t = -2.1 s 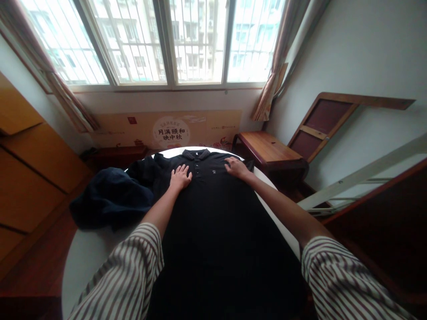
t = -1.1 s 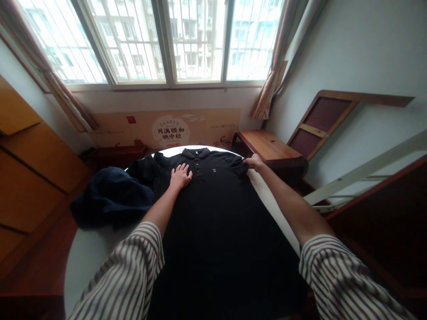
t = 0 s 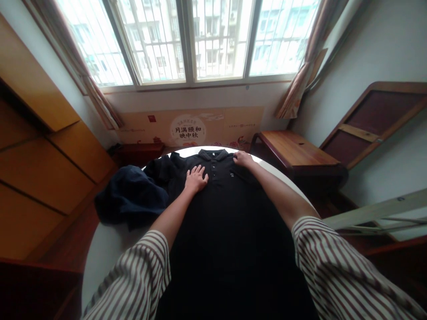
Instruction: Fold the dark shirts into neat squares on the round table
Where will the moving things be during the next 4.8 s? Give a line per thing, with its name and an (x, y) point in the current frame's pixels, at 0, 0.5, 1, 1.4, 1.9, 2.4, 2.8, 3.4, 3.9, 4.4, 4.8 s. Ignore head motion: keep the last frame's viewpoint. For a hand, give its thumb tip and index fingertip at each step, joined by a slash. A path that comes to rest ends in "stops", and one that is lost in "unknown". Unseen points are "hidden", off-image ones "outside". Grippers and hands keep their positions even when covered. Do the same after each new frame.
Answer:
black polo shirt: (225, 218) (224, 218) (222, 224) (220, 225) (223, 226) (222, 224) (222, 224) (220, 226) (221, 224) stops
left hand: (207, 175)/(204, 167) (207, 175)/(204, 167) (179, 165)/(176, 160) (171, 166)/(166, 156) (198, 167)/(198, 161) (203, 175)/(198, 168) (192, 174)/(193, 170) (172, 158)/(169, 158) (189, 162)/(185, 163) (179, 159)/(177, 158) (205, 171)/(202, 164)
right hand: (232, 158)/(234, 156) (228, 159)/(229, 155) (204, 232)/(199, 214) stops

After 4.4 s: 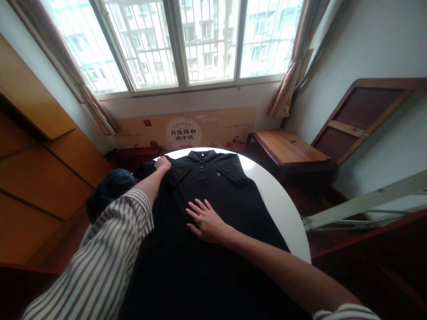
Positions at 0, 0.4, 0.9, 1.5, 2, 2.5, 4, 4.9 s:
black polo shirt: (210, 220) (211, 220) (207, 224) (206, 228) (205, 230) (205, 232) (206, 226) (208, 225)
left hand: (169, 161)/(167, 160) (194, 172)/(192, 165) (195, 208)/(199, 204) outside outside outside outside outside
right hand: (187, 227)/(185, 210) (187, 229)/(185, 210) (190, 238)/(186, 218) outside outside outside/(250, 316) outside/(306, 295) outside/(304, 298)

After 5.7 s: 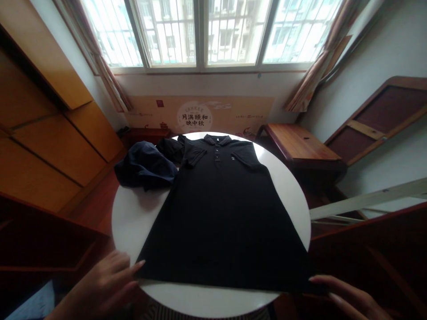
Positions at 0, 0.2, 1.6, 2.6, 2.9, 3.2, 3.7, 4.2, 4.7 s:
black polo shirt: (220, 197) (221, 198) (221, 198) (221, 200) (224, 201) (227, 202) (231, 198) (239, 197) (256, 198)
left hand: (131, 276)/(146, 266) (137, 263)/(136, 272) (190, 229)/(193, 208) (166, 229)/(171, 230) (163, 232)/(165, 237) (171, 197)/(169, 203) (189, 146)/(186, 143) (204, 130)/(202, 127) (255, 135)/(255, 132)

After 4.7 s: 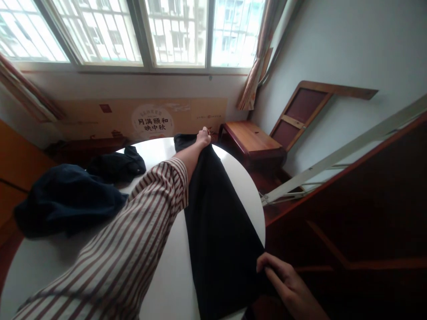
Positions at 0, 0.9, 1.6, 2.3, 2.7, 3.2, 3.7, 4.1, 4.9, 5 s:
black polo shirt: (215, 204) (216, 209) (209, 225) (202, 223) (205, 206) (201, 201) (197, 212) (195, 223) (196, 218) (196, 218)
left hand: (209, 137)/(209, 134) (208, 254)/(195, 242) (166, 319)/outside (169, 182)/(169, 186) (184, 156)/(179, 156) (182, 156)/(177, 153) outside/(168, 303) outside (182, 182)/(185, 174) (181, 181)/(186, 173)
right hand: (261, 263)/(260, 274) (265, 258)/(261, 236) (262, 313)/(250, 264) (208, 233)/(204, 225) (167, 236)/(163, 213) (170, 285)/(162, 239) (261, 306)/(232, 293) outside (197, 245)/(190, 218) (204, 276)/(189, 245)

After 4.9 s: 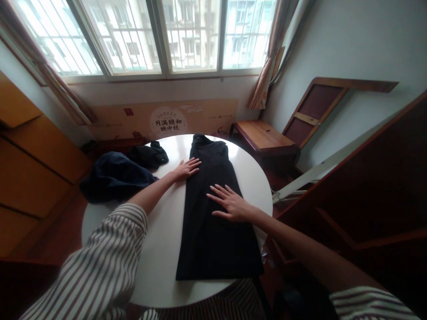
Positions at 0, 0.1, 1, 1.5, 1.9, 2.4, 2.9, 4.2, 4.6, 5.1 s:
black polo shirt: (213, 192) (213, 192) (213, 192) (213, 192) (213, 192) (213, 192) (213, 194) (211, 199) (212, 173) (212, 173)
left hand: (199, 170)/(202, 164) (198, 169)/(202, 163) (196, 168)/(202, 163) (201, 163)/(206, 157) (209, 163)/(207, 155) (210, 186)/(211, 184) (181, 274)/(190, 264) (177, 226)/(182, 226) (194, 145)/(193, 152) (196, 146)/(195, 144)
right hand: (214, 215)/(207, 196) (220, 236)/(207, 214) (188, 234)/(178, 211) (193, 213)/(188, 213) (206, 217)/(201, 198) (237, 292)/(218, 258) (269, 276)/(247, 265) unknown

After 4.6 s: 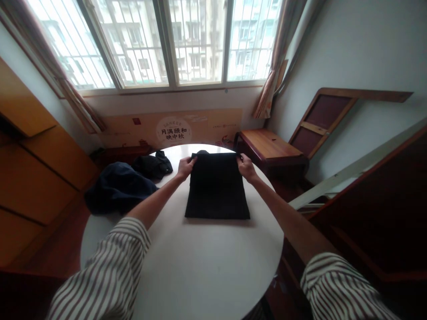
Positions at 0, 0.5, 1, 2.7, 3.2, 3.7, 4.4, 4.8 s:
black polo shirt: (217, 185) (217, 185) (217, 185) (216, 184) (215, 183) (216, 183) (218, 190) (217, 199)
left hand: (199, 156)/(198, 162) (201, 156)/(200, 154) (211, 171)/(214, 167) (201, 171)/(196, 164) (200, 173)/(200, 168) (203, 173)/(199, 165) (189, 182)/(187, 162) (185, 180)/(185, 165)
right hand: (235, 153)/(233, 157) (220, 164)/(221, 158) (212, 234)/(209, 208) (228, 177)/(232, 171) (225, 172)/(230, 172) (228, 177)/(235, 167) (247, 170)/(248, 164) (241, 172)/(243, 167)

